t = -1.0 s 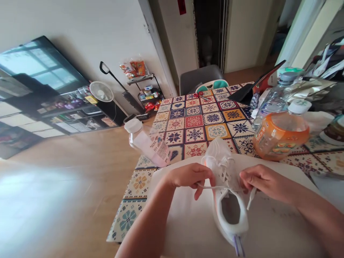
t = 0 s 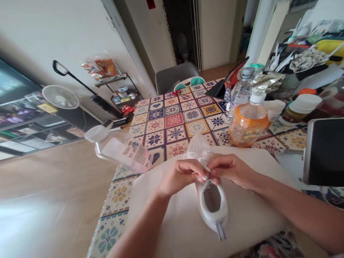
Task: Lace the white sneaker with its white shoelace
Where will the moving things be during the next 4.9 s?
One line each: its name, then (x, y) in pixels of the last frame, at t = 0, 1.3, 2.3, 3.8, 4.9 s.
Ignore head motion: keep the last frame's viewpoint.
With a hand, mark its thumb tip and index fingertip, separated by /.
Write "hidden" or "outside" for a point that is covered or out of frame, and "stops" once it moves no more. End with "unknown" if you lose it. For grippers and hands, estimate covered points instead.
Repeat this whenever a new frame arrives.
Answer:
left hand: (207, 181)/(203, 181) (211, 175)/(207, 174) (206, 167)/(202, 170) (209, 188)/(206, 182) (212, 190)/(203, 186)
right hand: (211, 175)/(209, 175) (209, 177)/(208, 179) (213, 195)/(216, 200) (219, 186)/(218, 180) (214, 189)/(218, 187)

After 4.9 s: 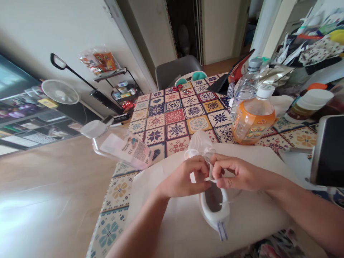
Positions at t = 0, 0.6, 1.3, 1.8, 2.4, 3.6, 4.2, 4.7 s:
white shoelace: (211, 177) (209, 171) (210, 165) (209, 165) (209, 168) (208, 162) (208, 173) (208, 176)
left hand: (213, 188)/(205, 184) (173, 147)/(181, 156) (217, 173)/(207, 151) (216, 173)/(209, 163) (214, 173)/(213, 169) (182, 149)/(179, 142) (198, 169)/(196, 174) (195, 187)/(192, 187)
right hand: (216, 188)/(220, 185) (246, 134)/(244, 142) (216, 173)/(212, 178) (216, 175)/(207, 174) (217, 168)/(221, 169) (245, 152)/(252, 162) (223, 178)/(234, 180) (225, 179)/(231, 185)

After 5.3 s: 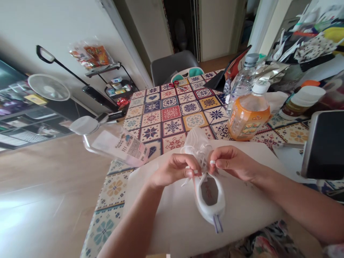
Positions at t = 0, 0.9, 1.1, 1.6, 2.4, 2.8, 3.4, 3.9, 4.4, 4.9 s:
white shoelace: (204, 169) (205, 164) (206, 165) (205, 167) (204, 170) (205, 172) (212, 177) (205, 172) (205, 172) (203, 167)
left hand: (195, 174)/(194, 177) (211, 171)/(203, 167) (209, 171)/(201, 171) (207, 167)/(203, 164) (203, 160)/(198, 156) (200, 157)/(198, 152) (207, 183)/(205, 174) (200, 182)/(199, 181) (196, 173)/(192, 177) (175, 162)/(173, 164)
right hand: (217, 165)/(213, 165) (206, 170)/(208, 169) (208, 160)/(210, 162) (206, 169)/(206, 170) (216, 190)/(214, 198) (214, 191)/(213, 196) unknown

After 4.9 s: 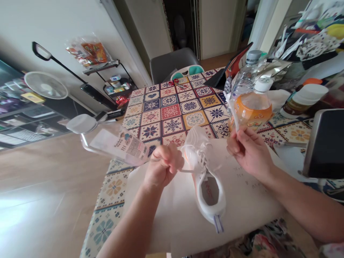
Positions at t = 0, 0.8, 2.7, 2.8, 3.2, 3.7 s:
left hand: (176, 161)/(173, 163) (213, 168)/(200, 149) (188, 168)/(189, 163) (190, 170)/(190, 167) (192, 179)/(188, 181) (188, 184)/(187, 184)
right hand: (237, 133)/(234, 139) (209, 168)/(210, 171) (218, 166)/(223, 166) (217, 170)/(223, 170) (215, 167)/(227, 175) (222, 179)/(226, 182)

